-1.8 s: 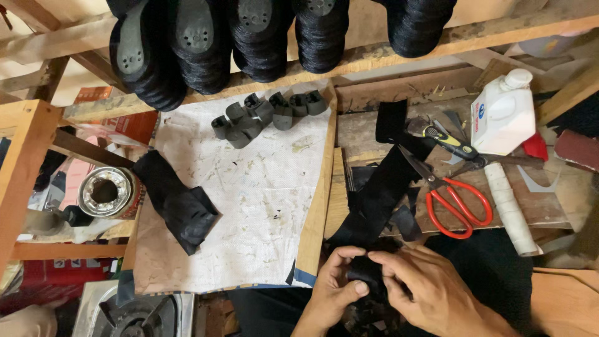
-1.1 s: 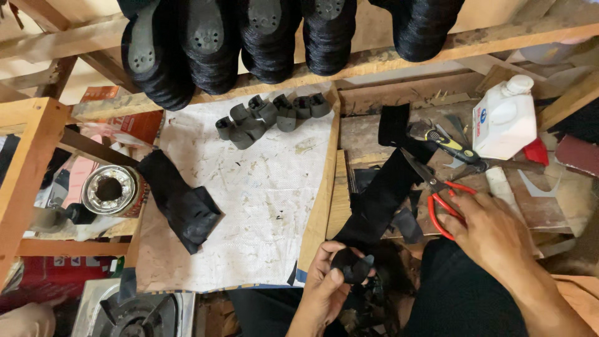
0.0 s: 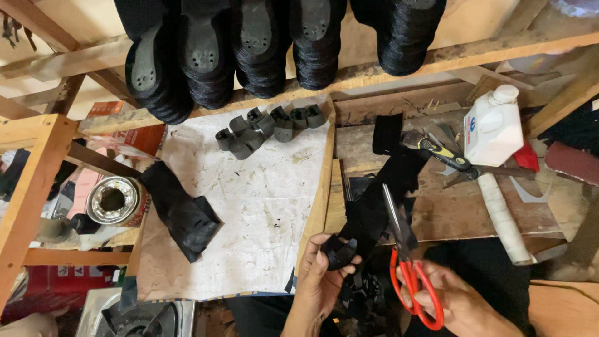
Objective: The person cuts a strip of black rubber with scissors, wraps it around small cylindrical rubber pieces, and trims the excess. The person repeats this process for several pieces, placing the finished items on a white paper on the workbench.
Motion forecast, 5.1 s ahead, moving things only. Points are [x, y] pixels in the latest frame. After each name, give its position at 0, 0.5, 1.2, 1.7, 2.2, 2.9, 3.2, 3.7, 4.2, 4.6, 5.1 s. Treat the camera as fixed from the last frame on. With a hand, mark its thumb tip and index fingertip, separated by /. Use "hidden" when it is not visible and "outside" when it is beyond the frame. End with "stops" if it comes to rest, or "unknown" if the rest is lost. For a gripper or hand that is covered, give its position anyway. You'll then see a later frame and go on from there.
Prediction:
red-handled scissors: [407, 256] [407, 279] [400, 280] [442, 199] stops
small heel piece wrapped in black rubber: [339, 252] [338, 250] [342, 252] [337, 256] [355, 271] [369, 276] [376, 287] [373, 285] [373, 274] stops
left hand: [320, 252]/[330, 236] [319, 251]/[331, 235] [324, 251]/[337, 238] [311, 246]/[341, 230] [328, 256]/[361, 252] [343, 266]/[366, 249] [358, 270]/[366, 269] [355, 273]/[367, 273] [352, 260]/[370, 258] [355, 268]/[367, 250] [363, 277]/[361, 247]
right hand: [424, 297]/[404, 274] [406, 312]/[410, 279] [396, 308]/[407, 289] [444, 215]/[459, 196] [375, 278]/[370, 258] [371, 298]/[374, 248] [385, 306]/[374, 260] [373, 303]/[379, 258] [377, 293]/[384, 254] [373, 289]/[388, 262] [382, 286]/[384, 262]

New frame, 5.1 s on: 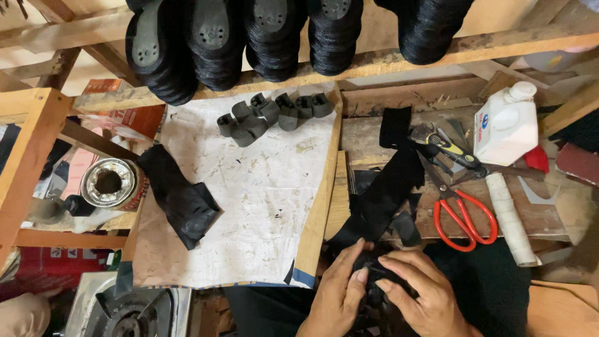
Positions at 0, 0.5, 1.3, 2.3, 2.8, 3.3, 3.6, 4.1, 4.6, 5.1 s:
red-handled scissors: [449, 198] [449, 198] [449, 198] [449, 198] [449, 197] [453, 199] [426, 255] [383, 284] [385, 286] [447, 202]
small heel piece wrapped in black rubber: [374, 271] [375, 268] [367, 268] [355, 273] [353, 269] [342, 268] [338, 262] [345, 269] [349, 270] [343, 258]
left hand: [363, 272]/[362, 241] [368, 270]/[366, 246] [375, 288]/[356, 249] [361, 286]/[354, 256] [361, 286]/[345, 250] [366, 281]/[338, 249] [362, 270]/[330, 240] [364, 277]/[338, 245] [368, 280]/[344, 245] [343, 272]/[342, 241]
right hand: [381, 281]/[384, 258] [383, 277]/[386, 270] [387, 268]/[390, 254] [421, 249]/[426, 230] [457, 220]/[470, 202] [462, 219]/[471, 197] [423, 293]/[419, 281] [382, 319]/[392, 274] [383, 316]/[393, 280] [443, 222]/[468, 214]

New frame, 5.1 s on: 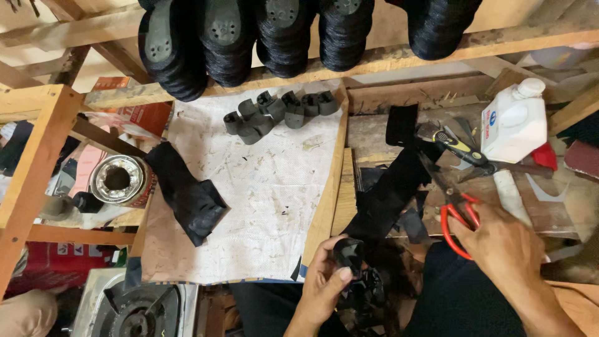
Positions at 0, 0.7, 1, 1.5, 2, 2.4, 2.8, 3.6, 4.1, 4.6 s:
red-handled scissors: [454, 199] [457, 191] [457, 191] [457, 191] [457, 191] [457, 191] [457, 191] [457, 191] [454, 191] [380, 276]
small heel piece wrapped in black rubber: [349, 255] [370, 274] [373, 276] [378, 269] [381, 265] [377, 271] [380, 272] [346, 256] [357, 266] [359, 269]
left hand: [349, 269]/[347, 238] [351, 267]/[373, 241] [351, 270]/[367, 237] [351, 261]/[378, 236] [367, 288]/[369, 235] [393, 290]/[376, 245] [394, 294]/[379, 248] [347, 266]/[342, 238] [341, 260]/[363, 249] [337, 270]/[370, 253]
right hand: [449, 220]/[474, 212] [380, 268]/[371, 248] [378, 278]/[365, 256] [375, 287]/[376, 249] [378, 283]/[392, 245] [393, 263]/[383, 261] [403, 263]/[386, 261] [446, 230]/[456, 216] [459, 225]/[473, 197] [412, 310]/[398, 292]

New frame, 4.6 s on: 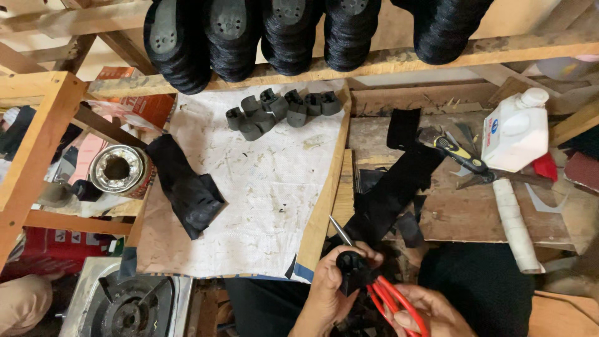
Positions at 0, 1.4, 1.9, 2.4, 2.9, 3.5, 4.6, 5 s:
red-handled scissors: [374, 279] [398, 296] [395, 298] [398, 294] [402, 299] [407, 301] [402, 304] [415, 275]
small heel piece wrapped in black rubber: [353, 271] [336, 269] [337, 269] [335, 270] [334, 275] [335, 286] [344, 302] [344, 294]
left hand: [331, 270]/[365, 255] [316, 250]/[339, 250] [320, 253]/[341, 251] [319, 250]/[340, 255] [322, 249]/[344, 263] [318, 247]/[341, 269] [337, 256]/[352, 283] [329, 250]/[355, 281]
right hand: [404, 314]/[391, 295] [414, 332]/[420, 290] [403, 335]/[410, 298] [414, 328]/[418, 287] [423, 332]/[430, 292] [429, 334]/[432, 292] [424, 332]/[428, 293] [423, 305]/[425, 284]

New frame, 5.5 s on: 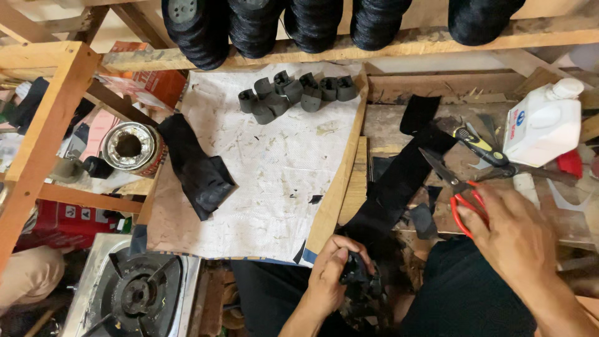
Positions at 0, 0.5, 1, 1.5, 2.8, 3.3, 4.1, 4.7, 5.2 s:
small heel piece wrapped in black rubber: [354, 269] [368, 277] [368, 273] [479, 300] hidden hidden hidden hidden hidden
long black rubber strip: [401, 180] [401, 180] [401, 180] [401, 180] [401, 180] [397, 182] [357, 238] [375, 255] [383, 259]
left hand: [344, 248]/[356, 247] [347, 254]/[358, 223] [351, 243]/[370, 228] [351, 223]/[352, 206] [316, 176]/[321, 163] [319, 173]/[325, 161] [345, 205]/[357, 206] [349, 230]/[372, 239] [361, 269]/[365, 242]
right hand: [461, 212]/[479, 188] [366, 297]/[363, 258] [369, 293]/[371, 259] [470, 306]/[479, 280] [440, 240]/[444, 223] [400, 185]/[405, 172] [362, 277]/[358, 264] [376, 265]/[382, 242] [395, 267]/[391, 255]

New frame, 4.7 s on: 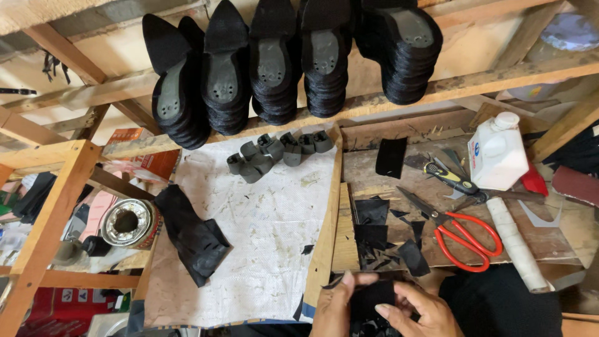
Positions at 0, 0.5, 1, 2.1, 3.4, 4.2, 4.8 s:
red-handled scissors: [446, 223] [446, 223] [446, 223] [444, 221] outside outside outside
long black rubber strip: [372, 300] [383, 303] [393, 319] [374, 298] [374, 315] [379, 322] [383, 325]
left hand: [348, 276]/[373, 282] [369, 317]/[369, 286] [384, 319]/[389, 314] [369, 294]/[376, 295] [376, 305]/[379, 303] [383, 313]/[383, 313] [387, 317]/[391, 315]
right hand: [384, 310]/[386, 283] [403, 309]/[398, 296] [411, 314]/[410, 301] [459, 244]/[467, 216] outside outside outside

